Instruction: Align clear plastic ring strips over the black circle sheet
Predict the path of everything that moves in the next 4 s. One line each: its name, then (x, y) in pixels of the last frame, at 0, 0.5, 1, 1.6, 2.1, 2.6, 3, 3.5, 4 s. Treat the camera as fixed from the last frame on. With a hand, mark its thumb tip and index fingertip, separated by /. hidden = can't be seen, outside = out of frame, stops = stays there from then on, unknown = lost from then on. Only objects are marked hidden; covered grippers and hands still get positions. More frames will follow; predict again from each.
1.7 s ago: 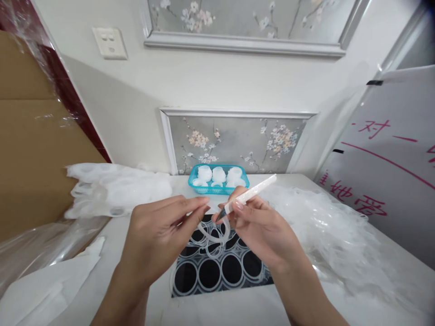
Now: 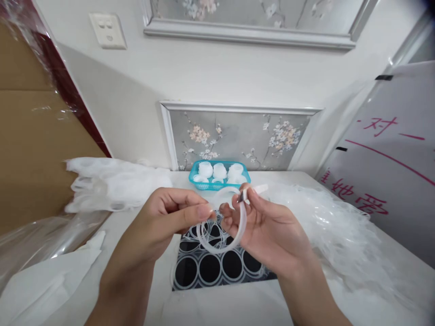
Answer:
white craft knife: (253, 192) (267, 196) (269, 193) (251, 192) (275, 215) (259, 293) (279, 290) (279, 228) (279, 218)
translucent plastic ring: (222, 220) (217, 212) (223, 208) (219, 211) (202, 202) (186, 224) (201, 220) (209, 200) (213, 202)
left hand: (212, 207)/(211, 220) (209, 193)/(214, 201) (210, 196)/(209, 196) (215, 198)/(220, 197) (202, 178)/(205, 177) (186, 193)/(187, 182) (196, 185)/(199, 178) (195, 183)/(197, 182) (187, 189)/(191, 193)
right hand: (249, 189)/(248, 193) (248, 203)/(248, 213) (248, 200)/(248, 208) (232, 204)/(233, 207) (219, 236)/(212, 235) (211, 280)/(193, 288) (205, 291)/(196, 298) (230, 258)/(222, 246) (259, 250)/(254, 245)

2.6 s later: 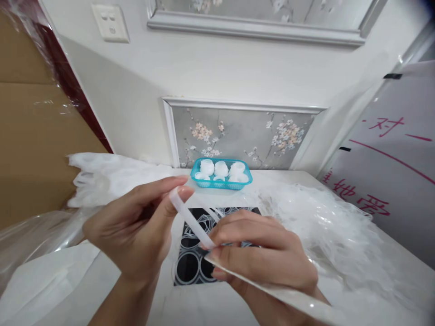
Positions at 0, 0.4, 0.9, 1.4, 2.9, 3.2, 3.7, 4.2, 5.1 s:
white craft knife: (268, 290) (288, 288) (289, 226) (289, 215) (279, 194) (281, 202) (274, 195) (277, 191) (237, 222)
translucent plastic ring: (193, 220) (207, 216) (215, 197) (219, 199) (227, 208) (231, 219) (223, 206) (221, 200) (211, 236)
left hand: (192, 189)/(194, 178) (202, 182)/(205, 174) (200, 180)/(202, 178) (192, 186)/(196, 189) (205, 206)/(199, 223) (210, 220)/(197, 244) (200, 198)/(198, 221) (193, 194)/(195, 214) (204, 230)/(205, 228)
right hand: (218, 277)/(202, 283) (212, 287)/(204, 293) (237, 255)/(230, 243) (268, 247)/(263, 242) (275, 191)/(276, 195) (287, 203)/(282, 217) (273, 188)/(270, 193) (276, 188)/(275, 189) (228, 226)/(230, 230)

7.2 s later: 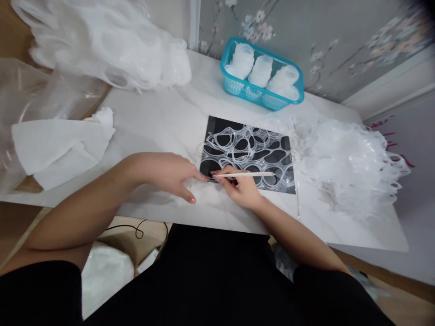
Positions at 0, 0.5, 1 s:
white craft knife: (243, 175) (231, 200) (351, 124)
left hand: (195, 201)/(207, 180) (198, 197)/(206, 186) (196, 200)/(200, 188)
right hand: (218, 179)/(213, 178) (214, 191)/(209, 188) (304, 110)/(291, 105)

